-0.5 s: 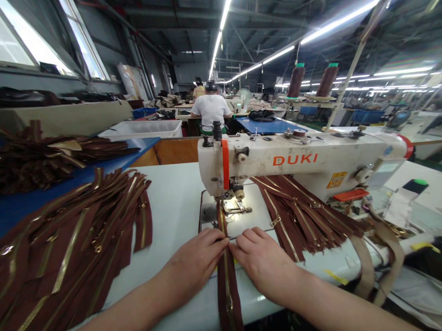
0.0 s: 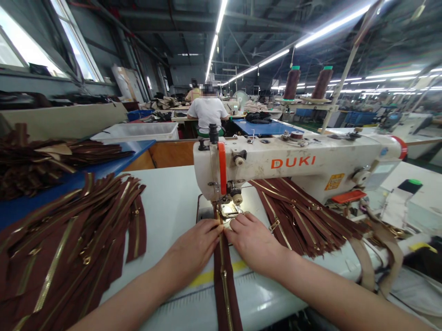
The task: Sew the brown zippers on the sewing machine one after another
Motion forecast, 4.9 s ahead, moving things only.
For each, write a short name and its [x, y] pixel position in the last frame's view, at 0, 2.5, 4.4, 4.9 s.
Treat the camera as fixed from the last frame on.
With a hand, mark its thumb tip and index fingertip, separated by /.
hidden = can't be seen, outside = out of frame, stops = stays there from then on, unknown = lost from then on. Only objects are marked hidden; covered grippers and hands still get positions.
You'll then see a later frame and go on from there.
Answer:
brown zipper with gold teeth: hidden hidden [267, 304] [277, 307]
left hand: [217, 236]/[226, 234] [136, 235]/[142, 217] unknown
right hand: [231, 240]/[229, 238] [252, 229]/[247, 232] [261, 311]/[258, 330] [265, 266]/[267, 284]

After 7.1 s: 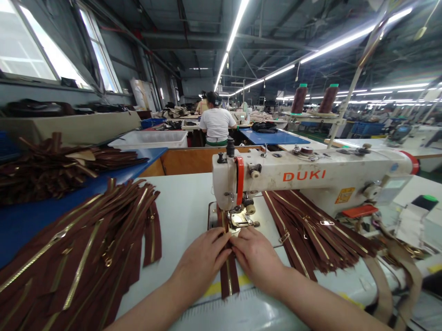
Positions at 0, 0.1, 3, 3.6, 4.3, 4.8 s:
brown zipper with gold teeth: [226, 239] [226, 239] [230, 231] [230, 230] [229, 232] [230, 239]
left hand: [228, 247]/[233, 236] [228, 247]/[233, 237] [232, 243]/[234, 232] [231, 243]/[234, 232] [231, 249]/[231, 233] [233, 286]/[243, 274]
right hand: [234, 247]/[228, 246] [234, 247]/[228, 246] [230, 211]/[227, 212] [231, 209]/[226, 212] [237, 212]/[234, 215] [251, 274]/[243, 280]

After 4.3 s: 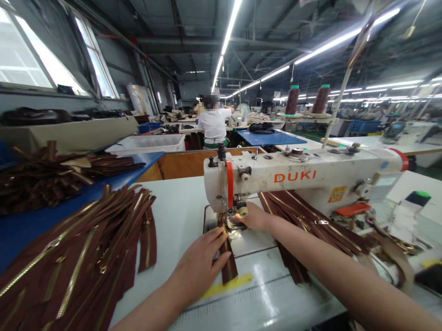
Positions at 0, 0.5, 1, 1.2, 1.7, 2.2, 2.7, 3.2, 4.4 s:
brown zipper with gold teeth: [224, 234] [225, 242] [225, 244] [225, 243] [225, 241] [224, 238] [225, 240] [224, 240] [223, 226]
left hand: [226, 252]/[227, 236] [227, 289]/[238, 276] [230, 291]/[237, 284] [225, 297]/[239, 287] [227, 285]/[242, 278] [226, 290]/[243, 278] [226, 290]/[242, 278] [227, 291]/[242, 281] [226, 256]/[235, 248]
right hand: [232, 215]/[230, 218] [245, 276]/[238, 282] [242, 282]/[238, 287] [241, 286]/[238, 287] [241, 295]/[235, 290] [238, 253]/[232, 255] [234, 249]/[230, 251] [233, 255]/[230, 255] [230, 239]/[231, 243]

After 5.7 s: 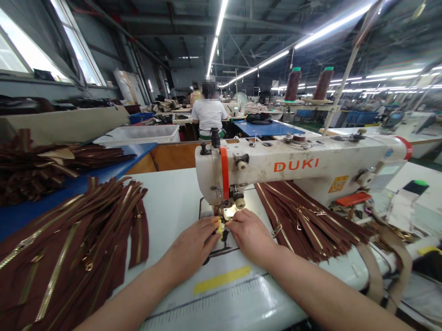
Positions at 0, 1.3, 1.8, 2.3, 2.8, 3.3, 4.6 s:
brown zipper with gold teeth: [219, 211] [190, 245] [151, 305] [187, 271] [148, 292] [149, 290] [217, 237]
left hand: [218, 233]/[223, 224] [214, 260]/[221, 260] unknown

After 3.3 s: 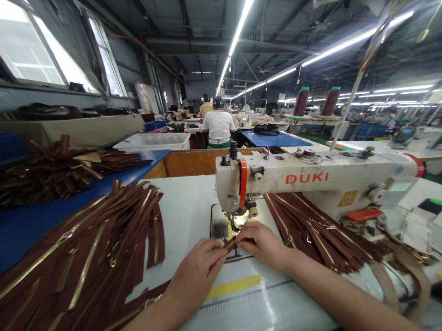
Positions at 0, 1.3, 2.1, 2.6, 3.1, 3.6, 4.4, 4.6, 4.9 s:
brown zipper with gold teeth: [168, 289] [229, 243] [232, 310] [235, 311] [236, 301] [232, 292] [236, 290] [236, 293] [235, 296]
left hand: [223, 255]/[232, 256] [220, 261]/[233, 263] [226, 266]/[239, 261] [227, 256]/[238, 251] [228, 251]/[238, 242] [230, 242]/[240, 236] stops
right hand: [239, 243]/[235, 248] [238, 240]/[236, 243] [236, 239]/[234, 241] [241, 245]/[239, 249] [238, 256]/[238, 260] [238, 248]/[238, 252] stops

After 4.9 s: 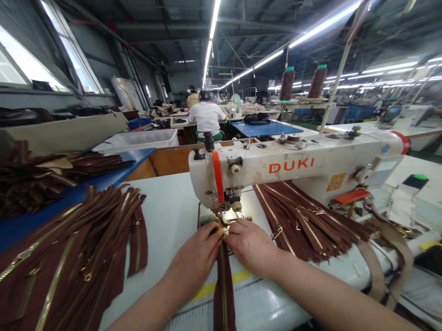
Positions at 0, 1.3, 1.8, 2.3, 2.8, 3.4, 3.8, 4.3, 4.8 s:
brown zipper with gold teeth: [224, 294] [229, 294] [235, 292] [232, 283] [232, 281] [230, 288] [230, 288] [230, 288] [228, 283]
left hand: [217, 241]/[225, 232] [225, 295]/[238, 278] [239, 316]/[248, 290] [239, 310]/[249, 290] [235, 311]/[250, 293] [222, 273]/[237, 270] [222, 273]/[238, 269] [222, 275]/[239, 269] [221, 265]/[233, 263]
right hand: [227, 242]/[227, 246] [239, 260]/[236, 266] [244, 273]/[239, 286] [241, 275]/[236, 285] [239, 282]/[235, 281] [242, 285]/[234, 276] [243, 280]/[236, 281] [242, 285]/[236, 282] [240, 274]/[235, 270]

